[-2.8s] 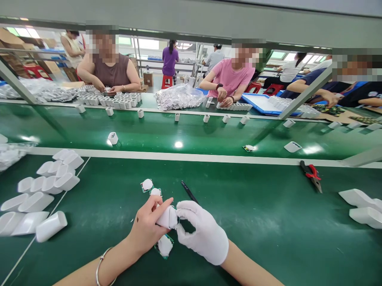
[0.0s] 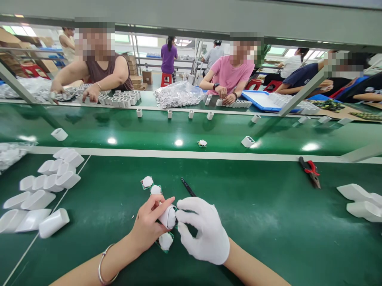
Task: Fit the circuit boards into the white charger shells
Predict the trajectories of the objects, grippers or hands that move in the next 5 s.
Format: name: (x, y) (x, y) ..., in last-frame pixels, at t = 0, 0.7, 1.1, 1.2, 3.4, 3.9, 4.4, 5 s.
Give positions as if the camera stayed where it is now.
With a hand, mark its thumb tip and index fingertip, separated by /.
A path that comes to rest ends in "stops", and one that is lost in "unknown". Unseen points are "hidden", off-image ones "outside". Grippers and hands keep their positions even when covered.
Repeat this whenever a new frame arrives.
white charger shell: (167, 216) (172, 222) (175, 214) (176, 215) (207, 144) (178, 143) stops
white charger shell: (54, 223) (54, 223) (54, 223) (54, 223) (54, 223) (54, 223) (59, 217) (152, 188)
circuit board with white pad: (202, 143) (202, 143) (202, 143) (202, 143) (202, 143) (128, 143) (152, 162) (178, 182)
black tweezers: (189, 188) (189, 188) (192, 190) (192, 191) (221, 139) (143, 135) (163, 160) (195, 173)
left hand: (168, 213)/(174, 199) (177, 220)/(178, 208) (173, 219)/(182, 207) (172, 220)/(182, 208) unknown
right hand: (182, 217)/(173, 221) (169, 221)/(164, 208) (188, 196)/(189, 193) (191, 195)/(193, 193) (208, 136)/(211, 133) (128, 144)/(133, 138) (153, 163)/(157, 160) (197, 186)/(189, 174)

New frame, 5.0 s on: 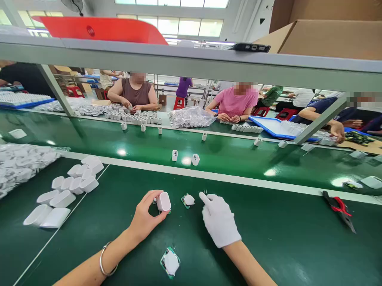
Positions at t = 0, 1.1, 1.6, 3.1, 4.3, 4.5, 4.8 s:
white charger shell: (164, 202) (171, 221) (170, 222) (178, 230) stops
circuit board with white pad: (188, 200) (181, 225) (178, 223) (180, 229) (177, 231) stops
black tweezers: (205, 193) (202, 203) (202, 203) (202, 203) (188, 211) (190, 210) (190, 209)
left hand: (165, 206)/(165, 192) (170, 226)/(178, 207) (168, 225)/(178, 208) (175, 235)/(182, 213) (173, 242)/(182, 227) stops
right hand: (207, 207)/(199, 193) (190, 231)/(188, 224) (188, 230)/(184, 221) (179, 227)/(176, 223) (185, 204)/(186, 208) (185, 208)/(187, 211) (181, 212)/(185, 212)

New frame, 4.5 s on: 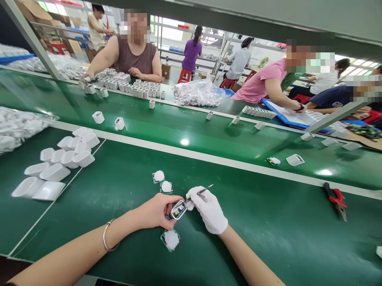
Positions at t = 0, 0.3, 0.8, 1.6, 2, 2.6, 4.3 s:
white charger shell: (178, 210) (177, 209) (179, 216) (127, 150) (103, 120) stops
white charger shell: hidden hidden hidden hidden (122, 165) (154, 171) (165, 195)
circuit board with white pad: (166, 187) (166, 187) (166, 187) (166, 187) (164, 200) (171, 194) (171, 197)
black tweezers: (196, 195) (196, 194) (204, 189) (203, 202) stops
left hand: (173, 222)/(185, 208) (172, 221)/(185, 209) (170, 220)/(185, 197) (89, 155)/(87, 152) (119, 168)/(125, 162) (154, 176)/(155, 159) (162, 197)/(175, 186)
right hand: (190, 192)/(191, 194) (186, 196)/(189, 196) (202, 190)/(203, 188) (193, 151)/(195, 143) (173, 207)/(163, 210) (170, 202)/(174, 188) (175, 202)/(167, 203)

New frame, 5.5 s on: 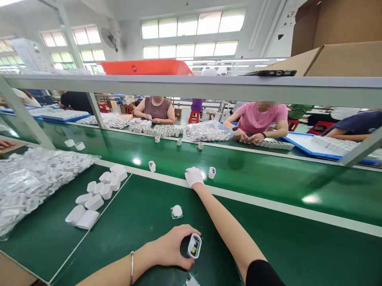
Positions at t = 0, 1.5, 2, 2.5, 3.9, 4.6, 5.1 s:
black tweezers: hidden (223, 231) (224, 218) (214, 228) (230, 244) (230, 226) (226, 207)
left hand: (194, 269)/(201, 238) (191, 256)/(202, 232) (194, 259)/(202, 234) (190, 256)/(203, 238) (201, 256)/(202, 248) unknown
right hand: (183, 171)/(185, 169) (217, 228)/(211, 226) (216, 224)/(217, 208) (215, 221)/(212, 222) (229, 233)/(226, 237) (231, 217)/(230, 222) (225, 208)/(227, 209)

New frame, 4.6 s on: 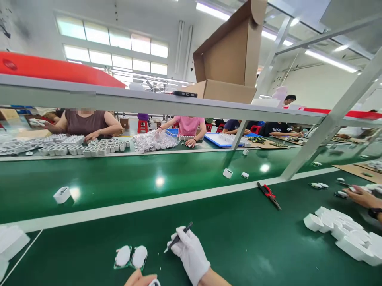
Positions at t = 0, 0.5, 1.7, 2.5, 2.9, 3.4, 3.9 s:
black tweezers: (178, 237) (178, 225) (180, 244) (179, 244) (177, 248) stops
right hand: (178, 225)/(180, 229) (173, 219)/(176, 217) (167, 248)/(168, 243) (162, 250)/(162, 247) (160, 254)/(161, 252) (158, 256)/(159, 254) (157, 257)/(158, 255)

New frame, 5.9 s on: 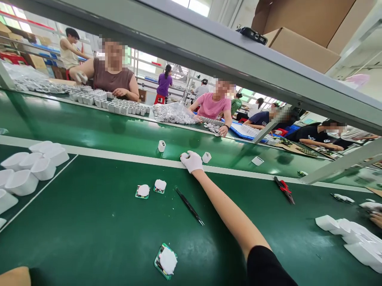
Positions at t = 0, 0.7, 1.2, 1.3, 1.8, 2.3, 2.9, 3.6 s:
circuit board with white pad: (160, 186) (160, 184) (159, 188) (160, 188) (163, 194) (161, 197) (151, 207) (149, 210)
circuit board with white pad: (185, 156) hidden hidden hidden hidden hidden hidden (172, 187)
white charger shell: hidden hidden hidden (84, 152) (99, 194) (139, 211) stops
right hand: (183, 156)/(186, 153) (159, 192)/(156, 182) (166, 199)/(157, 182) (167, 198)/(157, 186) (167, 200)/(168, 199) (165, 204)/(158, 193) (156, 209)/(146, 202) (153, 210)/(143, 214)

